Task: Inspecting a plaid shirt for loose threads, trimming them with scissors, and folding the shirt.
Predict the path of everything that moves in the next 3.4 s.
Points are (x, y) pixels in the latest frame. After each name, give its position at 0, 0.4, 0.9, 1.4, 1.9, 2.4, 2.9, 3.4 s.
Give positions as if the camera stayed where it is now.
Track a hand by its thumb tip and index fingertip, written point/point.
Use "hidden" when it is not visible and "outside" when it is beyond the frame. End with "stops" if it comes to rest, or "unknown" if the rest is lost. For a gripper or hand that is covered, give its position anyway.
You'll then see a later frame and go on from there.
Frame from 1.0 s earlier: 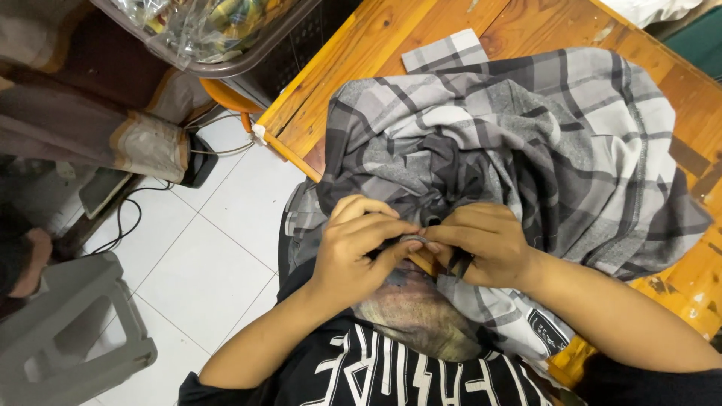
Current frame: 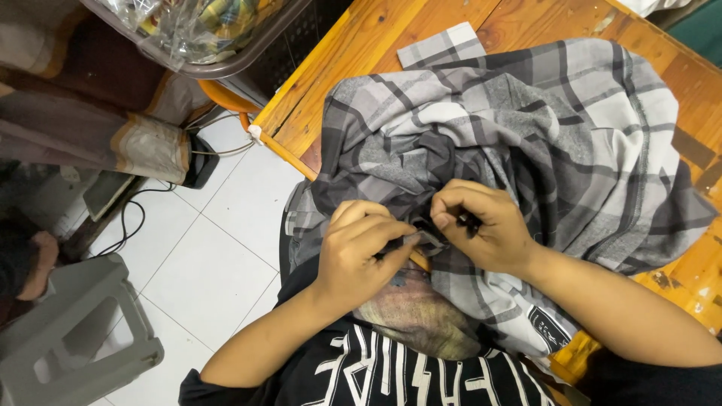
small black thread scissors: (466, 222) (441, 225) (431, 224) (431, 223) (431, 223) (431, 223) (432, 222) (464, 249)
left hand: (415, 237)/(412, 232) (413, 234)/(411, 230) (418, 234)/(418, 231) (424, 231)/(422, 233) (424, 230)/(421, 234) (426, 231)/(423, 234) (425, 233)/(424, 232) (366, 238)/(357, 241)
right hand: (434, 210)/(429, 217) (452, 197)/(443, 220) (437, 201)/(447, 226) (440, 202)/(452, 228) (440, 200)/(453, 229) (439, 201)/(452, 229) (444, 197)/(455, 226) (467, 246)/(467, 235)

